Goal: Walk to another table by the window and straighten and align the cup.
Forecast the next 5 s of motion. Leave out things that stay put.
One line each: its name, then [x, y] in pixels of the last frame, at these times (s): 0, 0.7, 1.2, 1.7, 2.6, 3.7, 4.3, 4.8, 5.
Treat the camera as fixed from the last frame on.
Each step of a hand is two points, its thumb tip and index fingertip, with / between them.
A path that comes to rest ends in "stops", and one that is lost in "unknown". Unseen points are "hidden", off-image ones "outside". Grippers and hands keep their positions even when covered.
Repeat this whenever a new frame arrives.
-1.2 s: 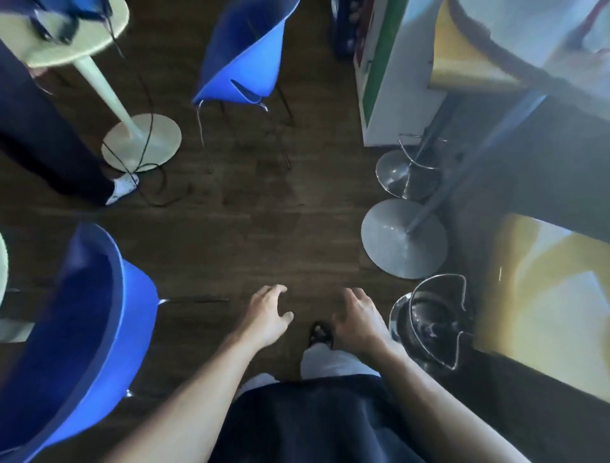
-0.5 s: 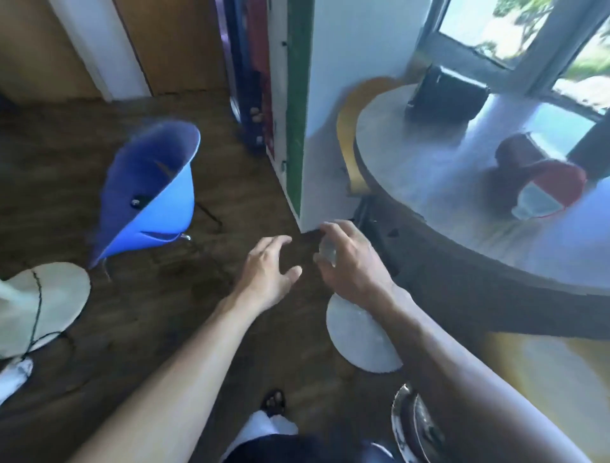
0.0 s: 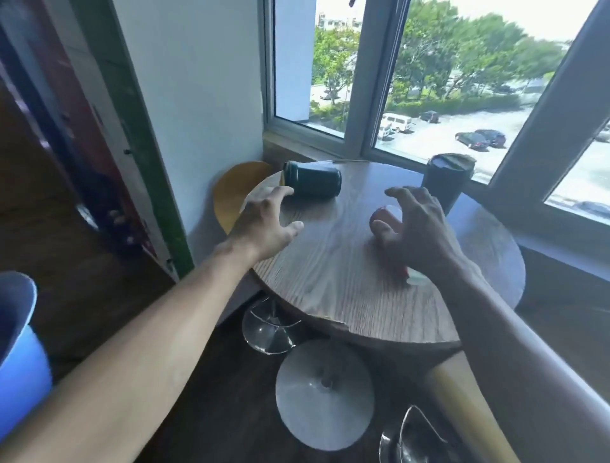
dark green tumbler with yellow lid flap: [313, 180] [317, 179] [311, 178] [312, 174] [350, 189] [364, 190] [361, 180] [364, 187] [365, 187]
red tumbler with white lid flap: [391, 234] [399, 236] [399, 235] [407, 225] [406, 223] [400, 216] stops
dark green tumbler with yellow lid flap: [445, 181] [445, 181] [445, 181] [445, 181] [445, 181] [445, 181] [442, 179] [425, 176] [424, 175]
left hand: [301, 222]/[290, 188] [315, 199]/[310, 158] [301, 199]/[299, 157] [306, 193]/[297, 150] [350, 194]/[368, 156] [360, 195]/[379, 158] [363, 181]/[377, 135] [366, 187]/[374, 150] [366, 186]/[374, 151]
right hand: [376, 223]/[387, 191] [379, 247]/[403, 208] [381, 254]/[408, 212] [387, 209]/[420, 171] [383, 206]/[413, 181] [380, 208]/[405, 180] [428, 165]/[467, 148] [409, 182]/[431, 153] [414, 164]/[432, 154]

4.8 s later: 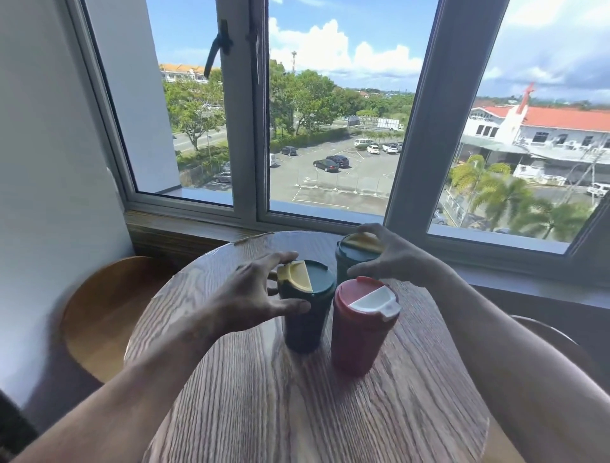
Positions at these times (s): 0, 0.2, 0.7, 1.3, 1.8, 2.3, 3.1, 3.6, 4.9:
left hand: [311, 308]/[298, 250] [310, 306]/[300, 251] [310, 306]/[299, 252] [307, 310]/[288, 240] [309, 315]/[287, 241] [307, 316]/[287, 245] [309, 323]/[285, 248] [311, 309]/[283, 232] [320, 306]/[302, 237]
right hand: [347, 275]/[352, 233] [346, 255]/[353, 233] [348, 257]/[350, 249] [373, 233]/[377, 231] [360, 348]/[368, 281] [365, 347]/[376, 272] [368, 349]/[377, 287] [365, 328]/[383, 260] [352, 314]/[360, 275]

